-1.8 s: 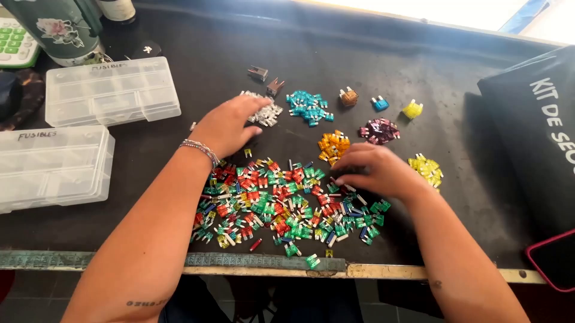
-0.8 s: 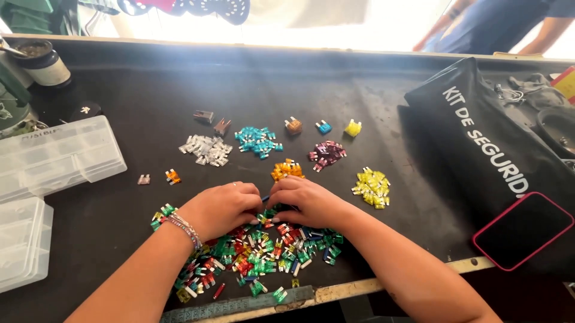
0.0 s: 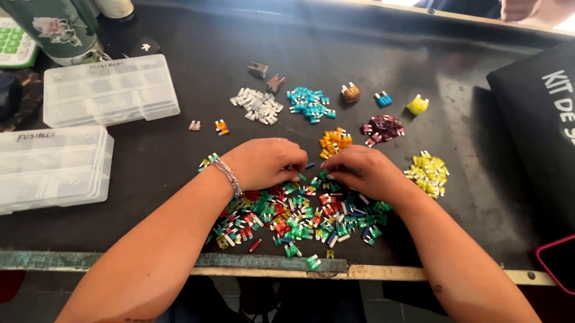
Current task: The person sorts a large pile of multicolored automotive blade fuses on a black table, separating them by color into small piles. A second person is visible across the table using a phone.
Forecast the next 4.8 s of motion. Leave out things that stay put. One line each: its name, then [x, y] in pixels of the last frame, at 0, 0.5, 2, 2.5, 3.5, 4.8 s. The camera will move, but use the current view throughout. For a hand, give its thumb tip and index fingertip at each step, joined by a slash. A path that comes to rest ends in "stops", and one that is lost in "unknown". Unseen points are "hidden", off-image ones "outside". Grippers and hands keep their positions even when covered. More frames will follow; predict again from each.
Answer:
green blade fuse: [302, 177] [305, 176] [313, 180] [318, 165] [317, 169] hidden
left hand: [297, 179]/[293, 171] [301, 178]/[296, 170] [309, 181]/[309, 170] [304, 170]/[314, 161] [315, 174]/[326, 159] [208, 112]/[217, 106]
right hand: [331, 175]/[325, 168] [332, 175]/[327, 170] [315, 184]/[316, 175] [325, 165]/[323, 160] [323, 171]/[323, 163] [324, 180]/[322, 171]

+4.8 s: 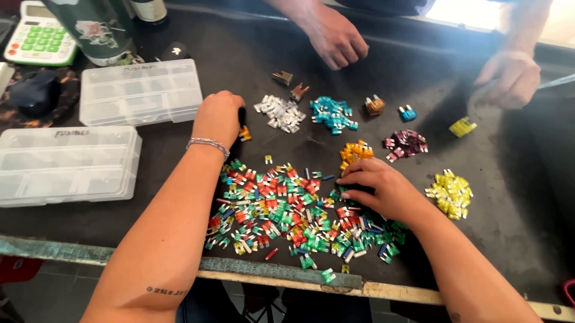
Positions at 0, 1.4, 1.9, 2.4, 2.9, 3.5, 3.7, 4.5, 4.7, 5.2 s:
green blade fuse: [342, 189] [348, 191] [338, 184] [353, 197] [352, 196] [348, 195] [349, 197] [333, 193] stops
left hand: [230, 116]/[239, 112] [311, 157]/[321, 151] [335, 186]/[338, 180] [304, 158]/[305, 153] [302, 168]/[313, 159] [313, 195]/[322, 186] [321, 189]/[330, 172] [312, 159]/[305, 156] [306, 156]/[299, 157] [306, 164]/[311, 154]
right hand: [343, 194]/[341, 184] [348, 195]/[348, 184] [340, 190]/[343, 180] [351, 206]/[351, 192] [353, 205]/[349, 197] [349, 205]/[345, 193] [347, 208]/[347, 191] [340, 194]/[335, 183] [335, 201]/[334, 189] [333, 203]/[330, 193]

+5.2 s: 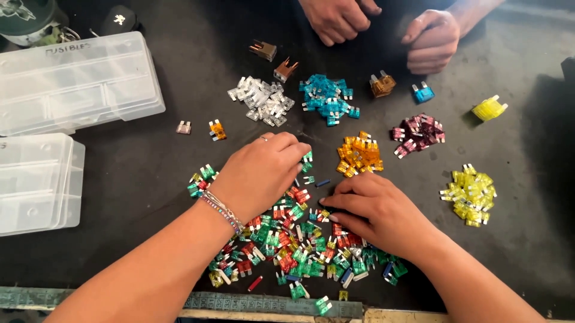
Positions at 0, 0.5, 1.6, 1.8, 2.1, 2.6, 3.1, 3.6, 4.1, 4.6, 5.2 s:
green blade fuse: [329, 209] [330, 210] [337, 189] [334, 189] hidden hidden hidden [317, 156] stops
green blade fuse: [307, 157] [312, 150] [318, 139] stops
left hand: [297, 167]/[302, 154] [303, 166]/[306, 146] [327, 193]/[324, 187] [325, 191]/[318, 187] [317, 192]/[320, 178] [232, 180]/[231, 139] [284, 167]/[290, 154] [293, 151]/[294, 144] [284, 167]/[273, 167] [278, 200]/[276, 185] [281, 182]/[281, 179]
right hand: [331, 215]/[327, 203] [331, 217]/[330, 204] [349, 189]/[347, 177] [345, 195]/[342, 181] [363, 207]/[359, 188] [494, 184]/[505, 160] [367, 190]/[368, 172] [316, 181]/[316, 174] [317, 182]/[318, 176] [314, 201]/[317, 193] [300, 212]/[298, 207]

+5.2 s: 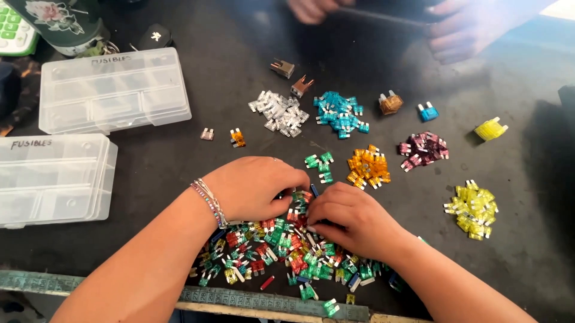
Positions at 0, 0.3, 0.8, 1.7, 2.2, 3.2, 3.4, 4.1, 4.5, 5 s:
left hand: [290, 198]/[290, 195] [295, 184]/[296, 183] [301, 172]/[313, 158] [282, 196]/[271, 188] [279, 185]/[268, 189] [252, 195]/[259, 187] [259, 207]/[263, 191] [253, 207]/[260, 198] [251, 199]/[265, 184] [301, 153]/[314, 138]
right hand: [306, 227]/[305, 221] [336, 185]/[329, 182] [332, 182]/[329, 178] [329, 185]/[325, 180] [328, 186]/[325, 180] [332, 183]/[328, 181] [343, 173]/[339, 169] [324, 194]/[324, 169] [327, 189]/[332, 176] [330, 186]/[341, 181]

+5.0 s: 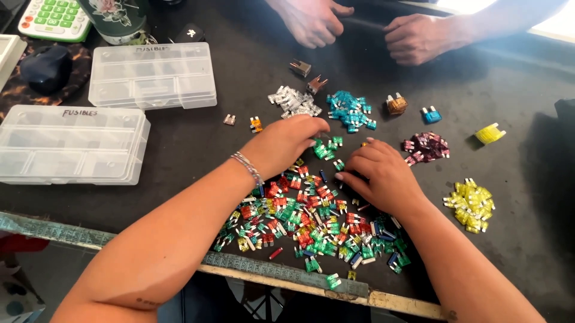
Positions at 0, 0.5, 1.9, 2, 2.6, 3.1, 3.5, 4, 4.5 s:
green blade fuse: hidden hidden [295, 218] [295, 218] [295, 218] [300, 215] [317, 155] [311, 145] [311, 147]
left hand: [313, 140]/[326, 127] [308, 141]/[324, 122] [298, 181]/[302, 175] [298, 180]/[301, 177] [299, 209]/[301, 200] [293, 219]/[298, 211] [313, 156]/[310, 153] [309, 151]/[310, 141] [294, 204]/[299, 190]
right hand: [338, 174]/[348, 170] [336, 172]/[339, 158] [325, 195]/[328, 189] [324, 198]/[327, 196] [318, 220]/[322, 206] [319, 220]/[322, 205] [323, 216]/[324, 208] [323, 215]/[323, 209] [326, 214]/[323, 203]

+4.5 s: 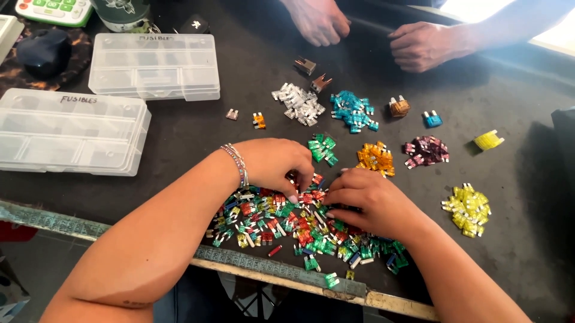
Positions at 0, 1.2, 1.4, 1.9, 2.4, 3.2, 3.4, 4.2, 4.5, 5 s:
green blade fuse: hidden [340, 225] [343, 225] [342, 196] [341, 170] [326, 158] [328, 158] [329, 159] [329, 159] hidden
left hand: [295, 202]/[300, 189] [317, 158]/[320, 142] [318, 156]/[322, 138] [312, 156]/[315, 146] [313, 173]/[311, 168] [286, 199]/[292, 190] [286, 205]/[290, 193] [286, 206]/[284, 195] [309, 187]/[310, 182] [319, 174]/[319, 170]
right hand: [326, 213]/[324, 202] [323, 217]/[322, 209] [323, 220]/[321, 207] [328, 220]/[325, 211] [343, 173]/[348, 167] [336, 166]/[333, 164] [338, 166]/[337, 165] [335, 172]/[335, 169] [326, 183]/[328, 173] [328, 182]/[327, 175]

